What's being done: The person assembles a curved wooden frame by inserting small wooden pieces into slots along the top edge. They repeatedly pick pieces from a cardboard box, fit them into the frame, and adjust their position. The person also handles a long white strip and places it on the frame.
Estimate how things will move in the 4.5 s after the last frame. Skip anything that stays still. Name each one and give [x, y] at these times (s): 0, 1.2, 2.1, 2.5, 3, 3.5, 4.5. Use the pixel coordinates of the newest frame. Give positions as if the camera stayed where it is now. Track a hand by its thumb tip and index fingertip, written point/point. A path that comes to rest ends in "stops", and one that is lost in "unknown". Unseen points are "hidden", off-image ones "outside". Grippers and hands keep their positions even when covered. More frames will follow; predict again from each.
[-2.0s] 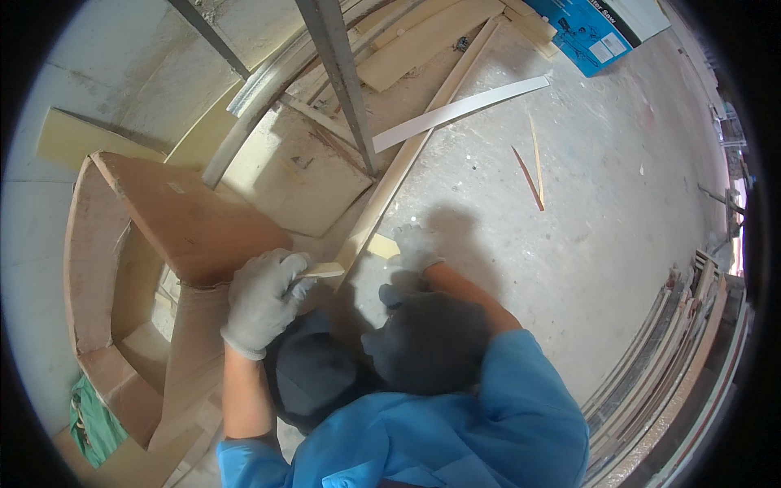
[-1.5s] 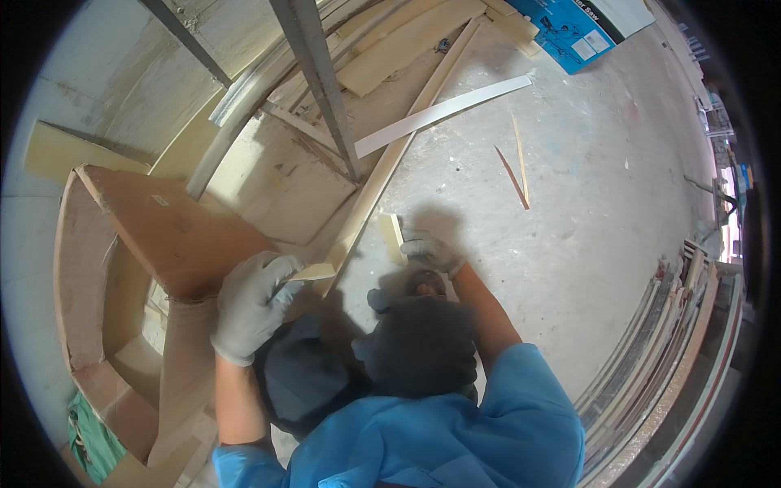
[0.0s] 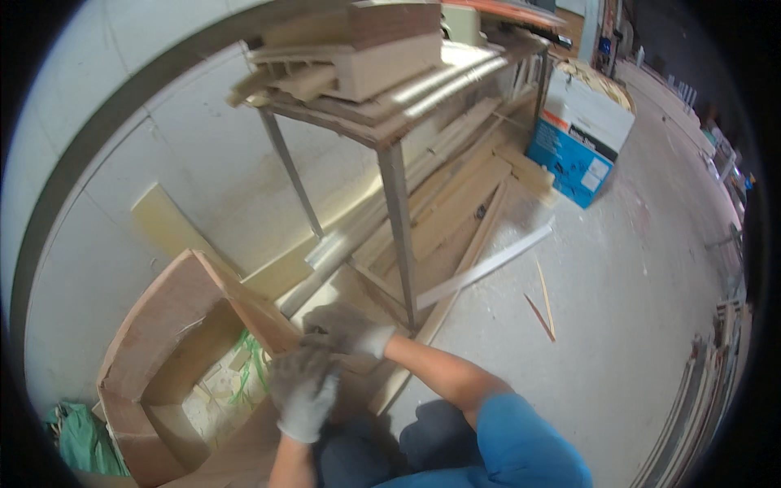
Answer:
long white board: [110, 116] [110, 116] [52, 320] [62, 320] [67, 323] [58, 294] [51, 284]
right hand: [303, 343]/[311, 331] [168, 336]/[198, 345] [131, 299]/[164, 351] [154, 287]/[182, 335] [161, 290]/[194, 345] [93, 209]/[152, 316] [114, 243]/[170, 328]

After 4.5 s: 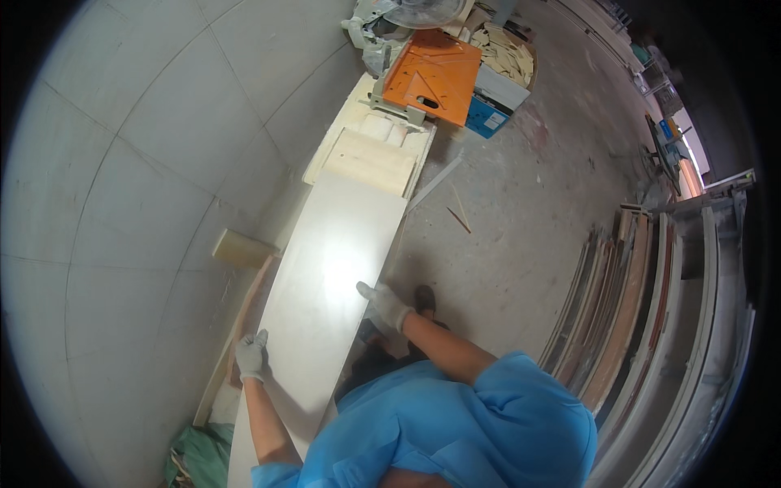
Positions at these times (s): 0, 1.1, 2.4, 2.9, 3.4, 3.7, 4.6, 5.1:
long white board: [312, 317] [349, 284] [349, 284] [349, 284] [349, 284] [349, 284] [349, 284] hidden
large open cardboard box: [250, 311] [250, 311] [250, 311] [250, 311] [250, 311] [250, 311] [250, 311] [318, 332]
left hand: [265, 331]/[260, 345] [360, 312]/[351, 305] [409, 283]/[402, 276] [411, 288]/[404, 279] [410, 288]/[404, 276] [410, 288]/[406, 277] [413, 287]/[410, 282] [361, 318]/[349, 326]
right hand: [358, 281]/[360, 291] [382, 303]/[383, 298] [364, 258]/[365, 257] [366, 255]/[369, 253] [365, 259]/[369, 257] [362, 255]/[366, 253] [366, 251]/[368, 250] [355, 239]/[357, 240]

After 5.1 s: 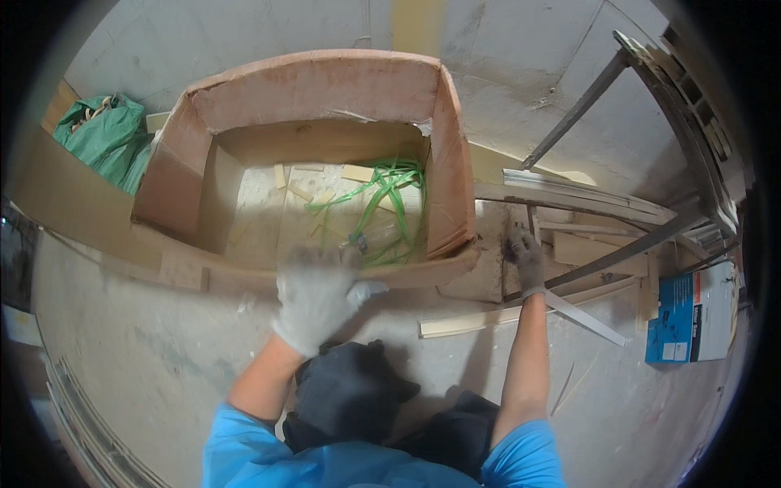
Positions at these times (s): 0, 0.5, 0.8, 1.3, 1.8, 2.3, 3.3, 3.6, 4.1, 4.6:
large open cardboard box: [311, 183] [303, 226] [311, 220] [329, 219] [337, 223] [330, 213] [347, 205] [340, 200] [314, 175] [314, 175]
short wooden slat: [300, 193] [300, 193] [300, 193] [300, 193] [300, 193] [305, 186] [315, 175] [341, 145] [428, 84] [579, 177]
short wooden slat: [322, 199] [322, 199] [322, 199] [322, 199] [322, 199] hidden hidden hidden [430, 134] [587, 206]
left hand: [384, 290]/[351, 266] [380, 365]/[354, 350] [354, 364]/[349, 326] [307, 205]/[308, 199] [331, 224]/[333, 221] [322, 216]/[321, 212] [310, 184]/[307, 182] [340, 167]/[344, 161] [405, 127]/[416, 105] [543, 175]/[542, 164]
right hand: [513, 233]/[508, 239] [466, 195]/[486, 156] [470, 219]/[488, 174] [475, 242]/[498, 193] [473, 237]/[499, 189] [476, 240]/[505, 191] [470, 238]/[495, 188] [457, 207]/[485, 171] [467, 215]/[498, 190] [561, 221]/[574, 203]

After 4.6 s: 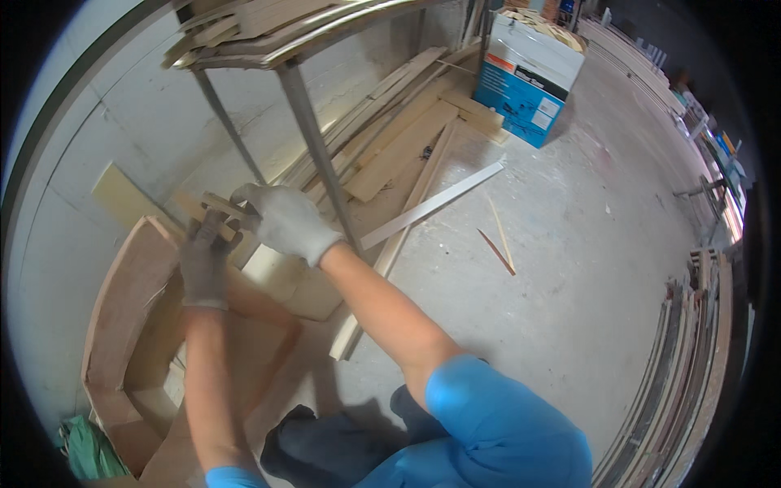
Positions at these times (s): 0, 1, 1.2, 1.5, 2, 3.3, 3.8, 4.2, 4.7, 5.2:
short wooden slat: [195, 210] [231, 229] [237, 233] [247, 238] [236, 223] [205, 221] [191, 227] [177, 229] stops
short wooden slat: [226, 206] [271, 231] [272, 227] [274, 221] hidden [239, 208] [242, 193] [226, 197] [210, 199] [216, 193]
left hand: [212, 217]/[215, 207] [261, 247]/[261, 247] [267, 246]/[265, 241] [265, 235]/[261, 232] [264, 212]/[261, 208] [232, 217]/[238, 210] [209, 209]/[224, 202] [198, 212]/[211, 208] [190, 224]/[193, 214] [190, 221]/[197, 213]
right hand: [244, 223]/[244, 201] [277, 237]/[270, 220] [279, 230]/[275, 211] [285, 225]/[278, 206] [299, 209]/[290, 194] [258, 210]/[253, 190] [258, 192]/[254, 177] [243, 200]/[240, 183] [228, 203]/[229, 185] [233, 199]/[235, 178]

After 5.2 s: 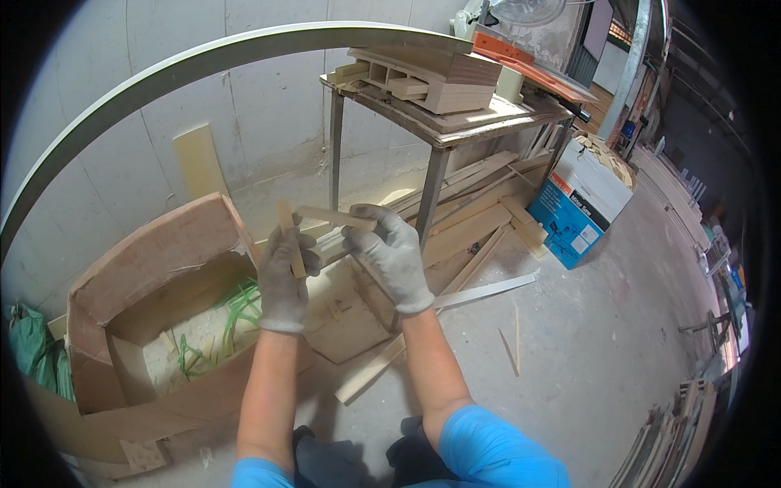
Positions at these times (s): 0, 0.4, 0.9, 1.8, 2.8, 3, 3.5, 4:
thin white strip: [481, 292] [481, 292] [481, 292] [481, 292] [495, 300] [488, 315] [473, 329] [465, 321]
short wooden slat: [292, 238] [281, 237] [265, 257] [326, 267] hidden hidden hidden [429, 313]
short wooden slat: [336, 218] [340, 221] [321, 248] hidden hidden hidden hidden hidden
left hand: [292, 229]/[298, 224] [302, 234]/[301, 237] [258, 229]/[268, 221] [325, 287]/[323, 275] [383, 347]/[375, 331] [415, 334]/[411, 317] [354, 368]/[354, 366] [417, 317]/[416, 298]
right hand: [352, 232]/[354, 214] [356, 230]/[356, 212] [325, 233]/[326, 216] [382, 303]/[381, 296] [476, 306]/[486, 292] [470, 320]/[481, 302] [452, 354]/[448, 322] [465, 336]/[466, 297]

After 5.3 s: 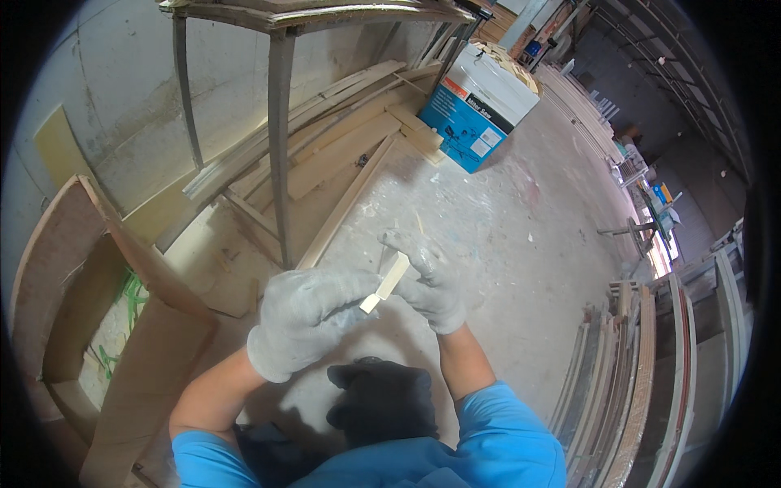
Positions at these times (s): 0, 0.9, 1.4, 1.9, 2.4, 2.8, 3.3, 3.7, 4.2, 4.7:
thin white strip: [390, 256] [337, 264] [327, 257] [334, 260] stops
short wooden slat: [384, 284] [249, 207] [177, 184] [136, 151] [129, 179] [142, 168] [146, 157] [145, 157] [269, 76] [328, 72]
left hand: [361, 311]/[373, 285] [265, 228]/[245, 190] [192, 206]/[161, 183] [141, 159]/[116, 151] [137, 181]/[126, 168] [151, 176]/[145, 163] [152, 172]/[147, 156] [157, 172]/[154, 158] [229, 10]/outside outside
right hand: [389, 279]/[383, 240] [320, 292]/[312, 246] [265, 249]/[256, 228] [176, 173]/[175, 151] [154, 210]/[155, 200] [151, 203]/[151, 190] [153, 201]/[153, 180] [155, 199]/[154, 180] [245, 113]/[246, 105] [307, 100]/[304, 89]

